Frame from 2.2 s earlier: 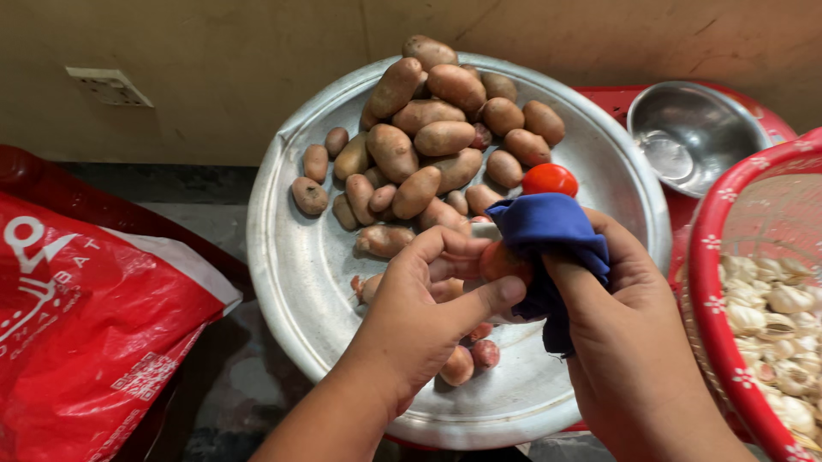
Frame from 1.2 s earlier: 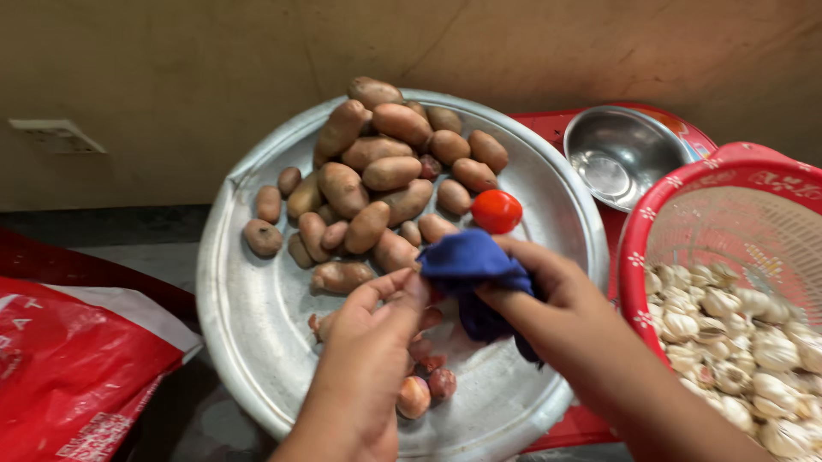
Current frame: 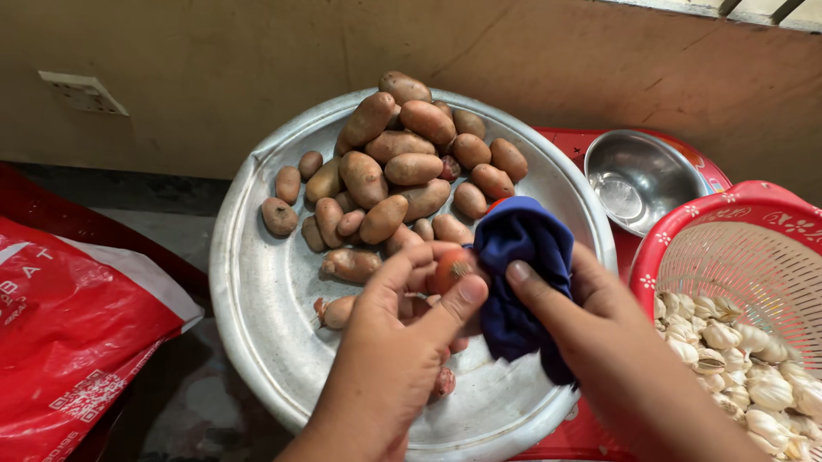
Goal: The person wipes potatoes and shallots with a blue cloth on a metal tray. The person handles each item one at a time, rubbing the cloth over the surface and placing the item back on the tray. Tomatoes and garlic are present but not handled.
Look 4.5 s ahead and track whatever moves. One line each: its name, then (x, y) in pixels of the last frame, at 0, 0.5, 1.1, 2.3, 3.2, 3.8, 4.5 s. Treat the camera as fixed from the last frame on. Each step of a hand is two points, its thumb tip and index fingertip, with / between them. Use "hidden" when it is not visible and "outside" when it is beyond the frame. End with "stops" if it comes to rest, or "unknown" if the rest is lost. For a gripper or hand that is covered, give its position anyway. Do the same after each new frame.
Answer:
blue cloth: (524, 276) (529, 291) (519, 292) (547, 266) (551, 260) (450, 311) (477, 287)
red shallot: (455, 271) (468, 271) (458, 298) (442, 284) (431, 223) (316, 297) (372, 333)
left hand: (478, 284)/(464, 265) (484, 290)/(466, 264) (479, 323)/(460, 295) (463, 318)/(430, 280) (468, 271)/(417, 218) (351, 341)/(297, 305) (409, 387)/(372, 318)
right hand: (515, 270)/(502, 253) (520, 286)/(508, 265) (516, 295)/(505, 267) (535, 278)/(542, 231) (539, 272)/(544, 211) (425, 301)/(426, 228) (463, 285)/(457, 235)

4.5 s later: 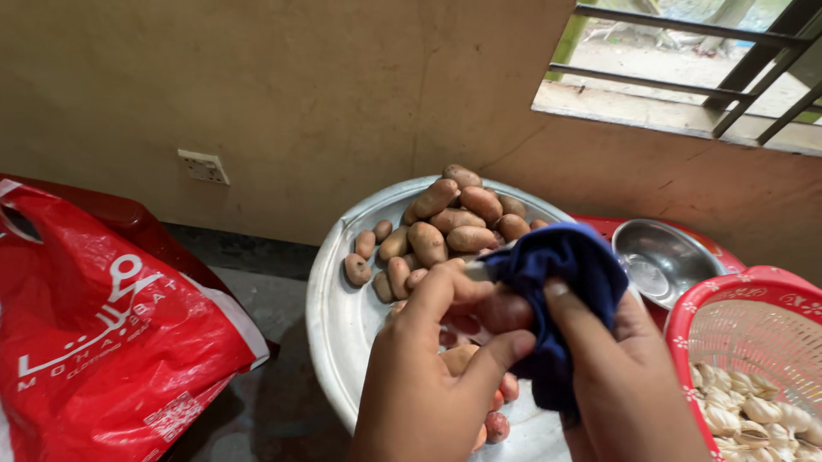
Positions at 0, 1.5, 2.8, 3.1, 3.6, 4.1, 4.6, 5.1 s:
blue cloth: (563, 293) (484, 366) (539, 309) (555, 316) (568, 318) (610, 310) (684, 303) (696, 289)
red shallot: (503, 311) (440, 270) (494, 303) (512, 307) (518, 308) (562, 302) (633, 295) (638, 268)
left hand: (529, 343)/(502, 302) (453, 282)/(429, 265) (507, 324)/(498, 295) (519, 325)/(509, 297) (530, 328)/(517, 290) (577, 323)/(563, 297) (643, 317)/(630, 274) (651, 285)/(640, 249)
right hand: (555, 289)/(546, 260) (491, 357)/(476, 349) (540, 310)/(530, 279) (556, 322)/(555, 286) (555, 320)/(560, 293) (609, 316)/(613, 284) (678, 313)/(693, 272) (693, 293)/(691, 252)

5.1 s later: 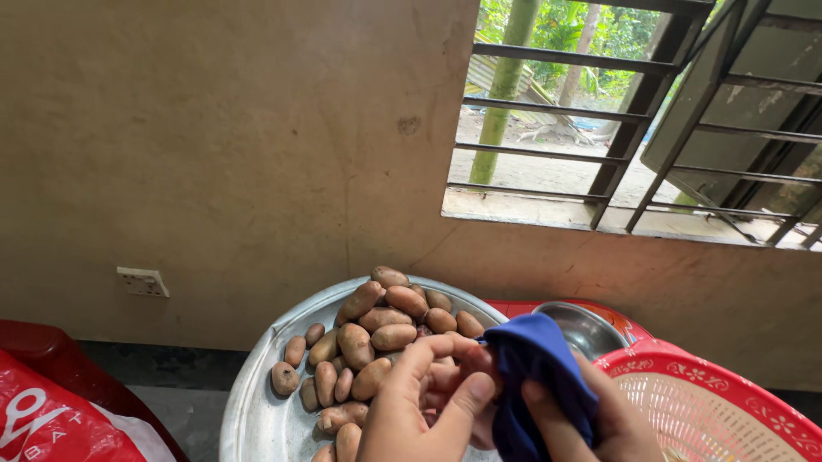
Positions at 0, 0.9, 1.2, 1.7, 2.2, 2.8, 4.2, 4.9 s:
blue cloth: (538, 377) (535, 352) (522, 349) (513, 359) (526, 341) (521, 335) (520, 345) (511, 345)
red shallot: (479, 364) (467, 316) (461, 336) (445, 320) (452, 318) (453, 327) (457, 346) (439, 325)
left hand: (487, 379)/(482, 347) (481, 334)/(471, 298) (470, 362)/(464, 312) (460, 339)/(450, 301) (460, 349)/(446, 310) (476, 347)/(454, 314) (479, 371)/(458, 315) (461, 357)/(430, 307)
right hand: (534, 382)/(534, 345) (536, 358)/(539, 320) (519, 356)/(518, 314) (505, 370)/(505, 333) (525, 351)/(522, 321) (524, 342)/(516, 315) (518, 353)/(513, 317) (498, 361)/(500, 321)

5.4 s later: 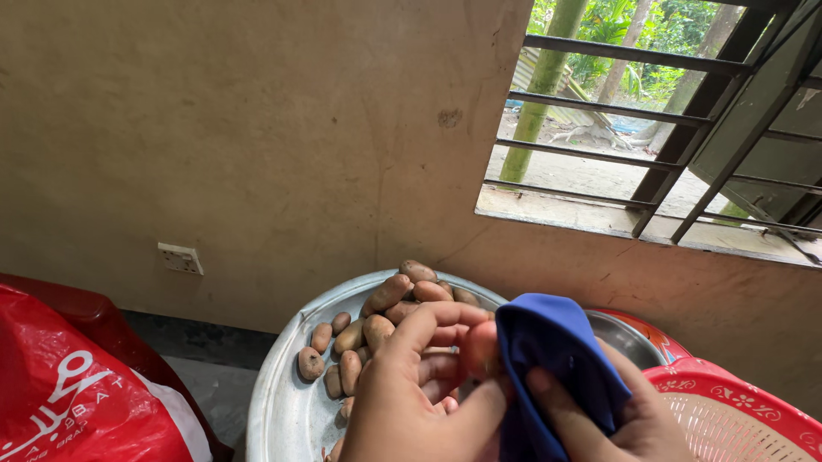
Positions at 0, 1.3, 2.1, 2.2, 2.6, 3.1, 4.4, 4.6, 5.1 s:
blue cloth: (555, 363) (577, 367) (572, 429) (575, 429) (576, 416) (540, 428) (601, 435) outside (564, 460)
red shallot: (482, 349) (485, 399) (514, 416) (517, 418) (499, 408) (478, 416) outside outside outside
left hand: (506, 389)/(485, 323) (516, 436)/(484, 375) (522, 459)/(497, 383) outside/(505, 386) (516, 457)/(499, 376) (500, 436)/(466, 392) outside/(496, 458) outside/(498, 439) outside/(478, 420)
right hand: (543, 382)/(554, 339) (570, 382)/(580, 327) (546, 436)/(545, 402) (557, 435)/(551, 406) (566, 427)/(562, 405) (531, 455)/(528, 400) (608, 452)/(593, 419) outside/(551, 441) outside/(551, 440)

